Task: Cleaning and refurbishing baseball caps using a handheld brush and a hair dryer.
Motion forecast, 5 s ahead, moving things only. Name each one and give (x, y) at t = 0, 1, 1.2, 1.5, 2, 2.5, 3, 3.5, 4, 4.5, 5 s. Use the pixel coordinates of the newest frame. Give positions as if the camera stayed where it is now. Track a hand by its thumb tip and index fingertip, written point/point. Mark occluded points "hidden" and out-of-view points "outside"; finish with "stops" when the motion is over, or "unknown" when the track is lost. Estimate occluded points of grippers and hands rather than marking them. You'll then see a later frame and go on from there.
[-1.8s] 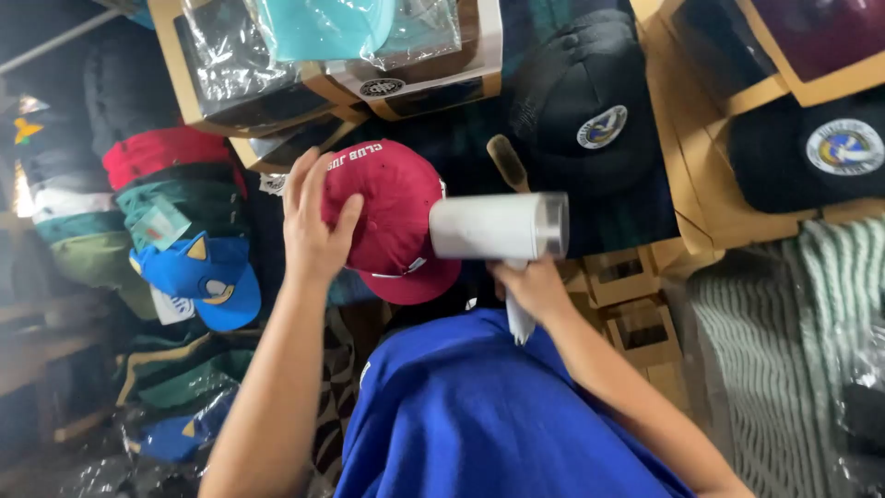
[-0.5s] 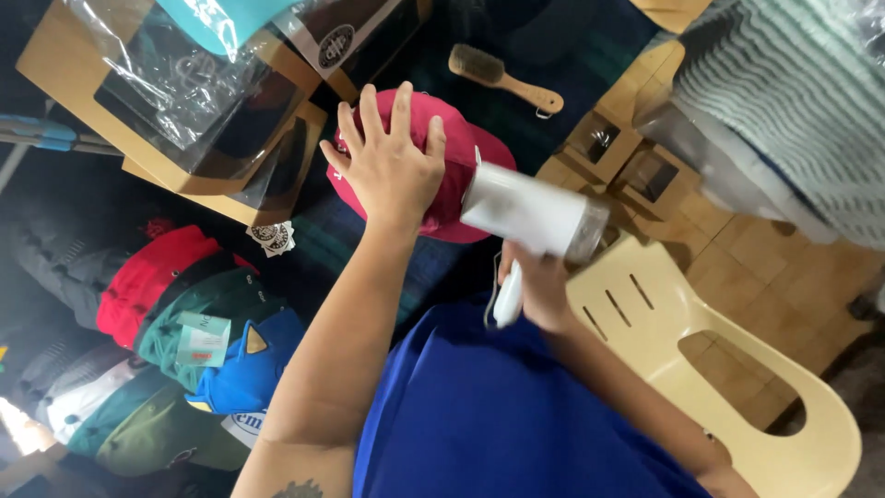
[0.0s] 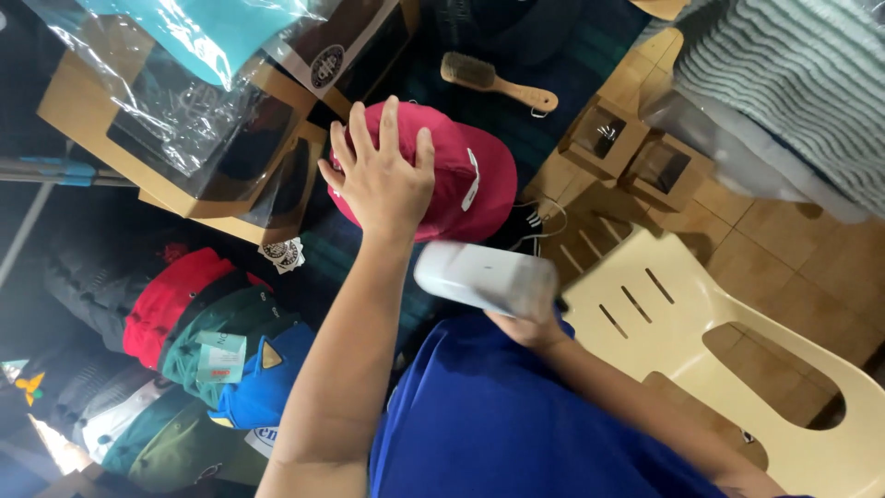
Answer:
maroon baseball cap: (429, 172) (416, 169) (422, 164) (436, 150) (424, 144) (427, 148) (418, 160) (413, 175) stops
white hair dryer: (487, 281) (526, 253) (580, 188) (666, 1) outside outside stops
wooden brush: (498, 83) (498, 83) (498, 83) (498, 83) (498, 83) (483, 77) (506, 76) (450, 81) (438, 74) (426, 93) (460, 83)
left hand: (420, 133)/(389, 101) (420, 144)/(385, 109) (421, 141)/(388, 107) (413, 132)/(382, 108) (364, 152)/(331, 152) (386, 135)/(353, 108) (360, 144)/(333, 126) (330, 172)/(325, 146) stops
right hand: (488, 293)/(504, 290) (533, 282)/(560, 249) (581, 225)/(580, 200) (634, 44)/(640, 57) outside (518, 124)/(493, 100) (538, 85)/(524, 61) (481, 92)/(471, 96) (466, 92)/(474, 95) (451, 107)/(471, 114) (485, 106)/(487, 109)

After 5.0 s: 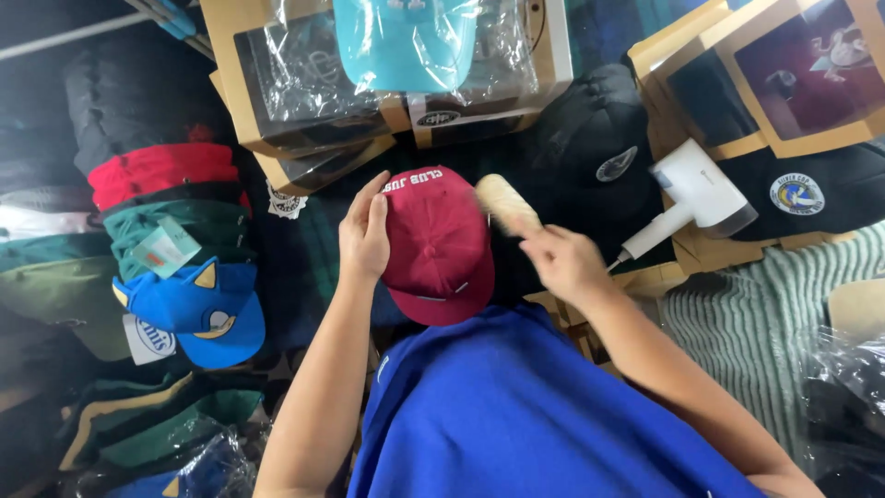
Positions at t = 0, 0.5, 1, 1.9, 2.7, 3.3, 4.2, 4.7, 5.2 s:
wooden brush: (514, 213) (500, 208) (510, 265) (463, 189) (439, 162) (477, 342) (431, 331) (498, 323) (510, 255)
left hand: (376, 198)/(386, 175) (376, 199)/(387, 176) (378, 199)/(388, 177) (377, 196)/(384, 174) (371, 199)/(382, 177) (410, 213)/(422, 187) (408, 214)/(418, 187) (404, 215)/(416, 189) (400, 210)/(416, 186)
right hand: (518, 242)/(518, 243) (503, 238)/(498, 224) (518, 295)/(522, 258) (482, 218)/(474, 180) (459, 202)/(444, 169) (482, 375)/(490, 346) (450, 369)/(438, 343) (512, 361)/(501, 354) (509, 288)/(520, 265)

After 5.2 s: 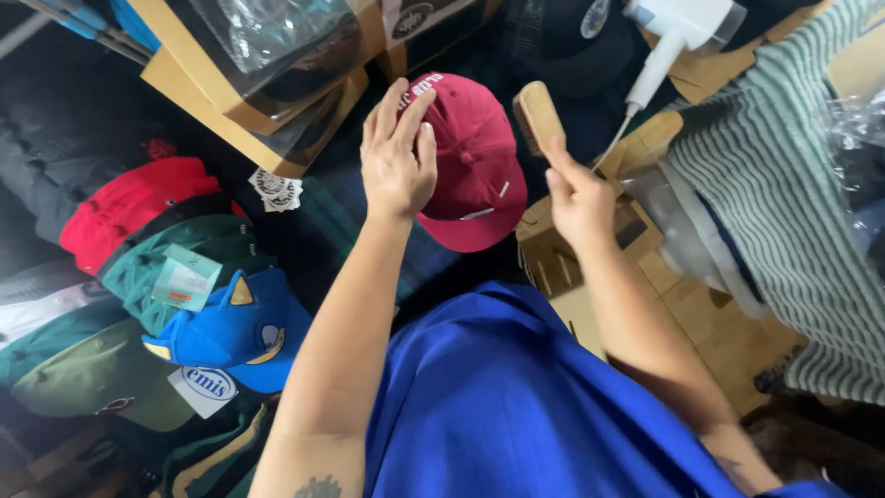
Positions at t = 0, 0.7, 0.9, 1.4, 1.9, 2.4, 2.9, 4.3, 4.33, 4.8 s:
maroon baseball cap: (467, 159) (451, 156) (446, 164) (450, 156) (468, 148) (460, 153) (496, 118) (480, 196) (479, 197) (473, 206)
wooden brush: (546, 131) (484, 188) (500, 151) (539, 150) (549, 127) stops
left hand: (423, 125)/(429, 93) (414, 121)/(427, 95) (413, 120)/(428, 95) (409, 118)/(420, 88) (389, 150)/(382, 119) (420, 219)/(395, 198) (452, 200)/(422, 163) (411, 220)/(406, 213) (409, 220)/(404, 213) (396, 210)/(392, 206)
right hand: (553, 172)/(557, 142) (519, 212)/(501, 206) (521, 188)/(519, 162) (548, 169)/(543, 153) (559, 136)/(557, 142) (514, 147)/(493, 114) (550, 95)/(520, 67) (508, 116)/(501, 122) (509, 121)/(502, 126) (509, 138)/(504, 144)

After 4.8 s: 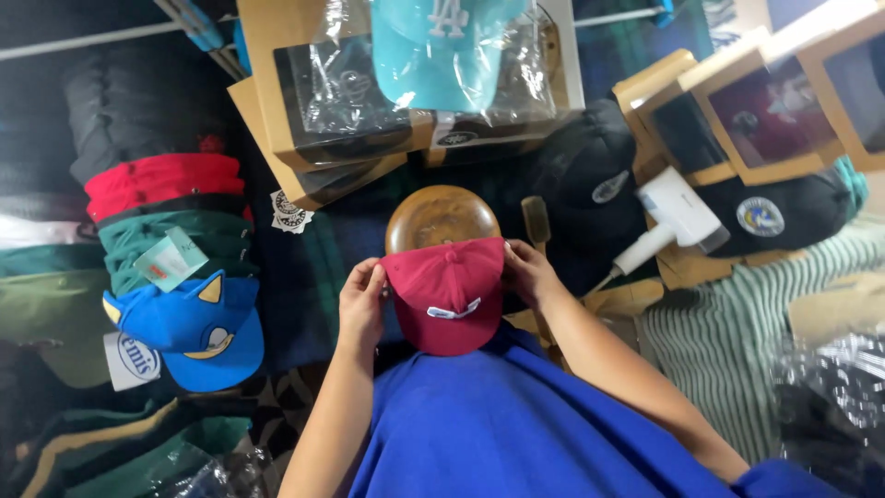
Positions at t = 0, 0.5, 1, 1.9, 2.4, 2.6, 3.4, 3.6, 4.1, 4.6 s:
maroon baseball cap: (445, 293) (435, 317) (404, 307) (243, 330) (234, 336) (203, 348) (68, 338) stops
left hand: (382, 266)/(380, 261) (408, 337)/(419, 320) (356, 325)/(357, 316) (205, 375)/(209, 378) (206, 386)/(178, 386) (162, 423)/(134, 417) (88, 384)/(36, 384) (211, 367)/(218, 342) (455, 300)/(467, 271) (574, 228)/(562, 214)
right hand: (503, 246)/(498, 249) (485, 317)/(468, 306) (443, 330)/(435, 313) (265, 350)/(283, 342) (257, 349)/(275, 338) (242, 373)/(249, 366) (309, 338)/(313, 320) (347, 337)/(343, 323) (556, 288)/(556, 272) (620, 215)/(611, 226)

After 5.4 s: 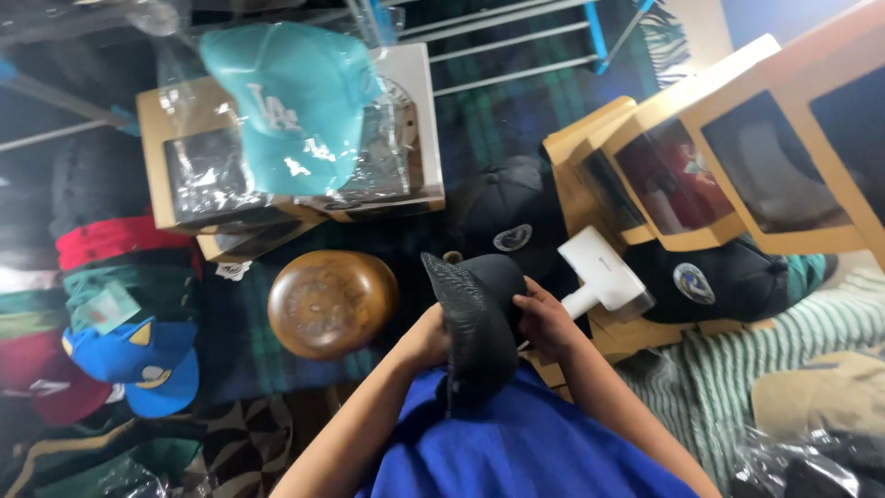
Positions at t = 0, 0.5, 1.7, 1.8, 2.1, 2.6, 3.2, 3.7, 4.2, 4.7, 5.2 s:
wooden brush: (454, 259) (454, 259) (454, 259) (447, 304) (455, 292) (315, 324) (400, 274) (411, 289) (361, 253) (278, 292) (283, 265)
black mesh-back cap with round logo: (477, 325) (393, 293) (319, 312) (322, 311) (310, 316) (316, 310) (325, 316) (330, 316) (314, 321) (356, 315) (354, 317)
left hand: (457, 300)/(448, 269) (318, 257)/(311, 238) (287, 248)/(312, 250) (263, 263)/(286, 258) (257, 307)/(257, 274) (333, 347)/(258, 289) (332, 342)/(257, 294) (333, 342)/(257, 293) (315, 345)/(252, 296) (330, 362)/(330, 347) (328, 366)/(333, 355)
right hand: (515, 298)/(505, 274) (462, 322)/(459, 307) (412, 359)/(433, 351) (445, 347)/(467, 338) (453, 337)/(474, 304) (345, 341)/(327, 316) (416, 307)/(416, 279) (420, 325)/(423, 292) (382, 285)/(375, 259) (264, 320)/(280, 300) (270, 266)/(278, 264)

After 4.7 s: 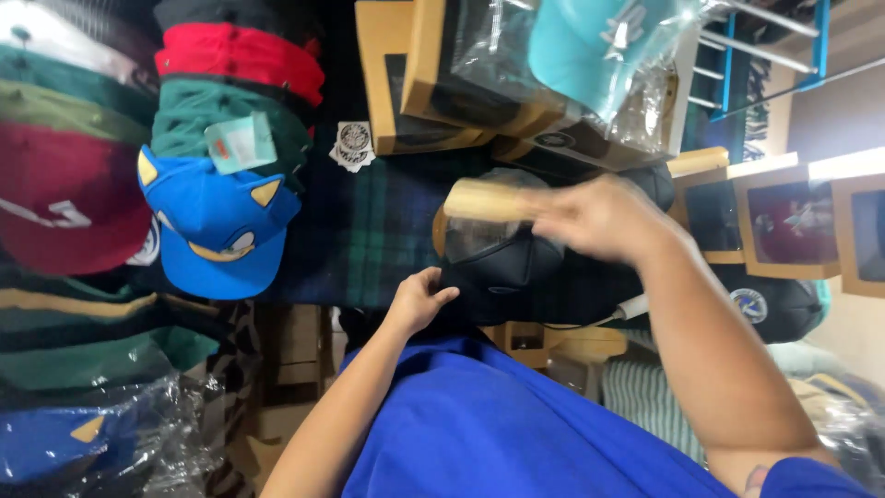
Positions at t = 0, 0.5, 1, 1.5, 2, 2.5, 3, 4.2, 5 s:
wooden brush: (501, 202) (451, 176) (545, 173) (553, 205) (567, 255) (573, 294) (551, 248) (524, 304) (563, 230)
black mesh-back cap with round logo: (501, 252) (504, 253) (501, 249) (492, 243) (522, 237) (540, 247) (538, 245) (530, 247) (541, 250)
left hand: (461, 291)/(451, 277) (456, 295)/(452, 286) (449, 294)/(445, 287) (493, 314)/(474, 319) (553, 321)/(551, 320) (568, 222)/(574, 198) (562, 222)/(573, 197) (555, 225)/(563, 199) (559, 218)/(562, 190)
right hand: (533, 225)/(535, 211) (480, 173)/(487, 174) (577, 194)/(572, 182) (568, 236)/(568, 220) (578, 286)/(580, 263) (579, 329)/(586, 307) (542, 289)/(560, 272) (495, 332)/(526, 317) (556, 263)/(575, 246)

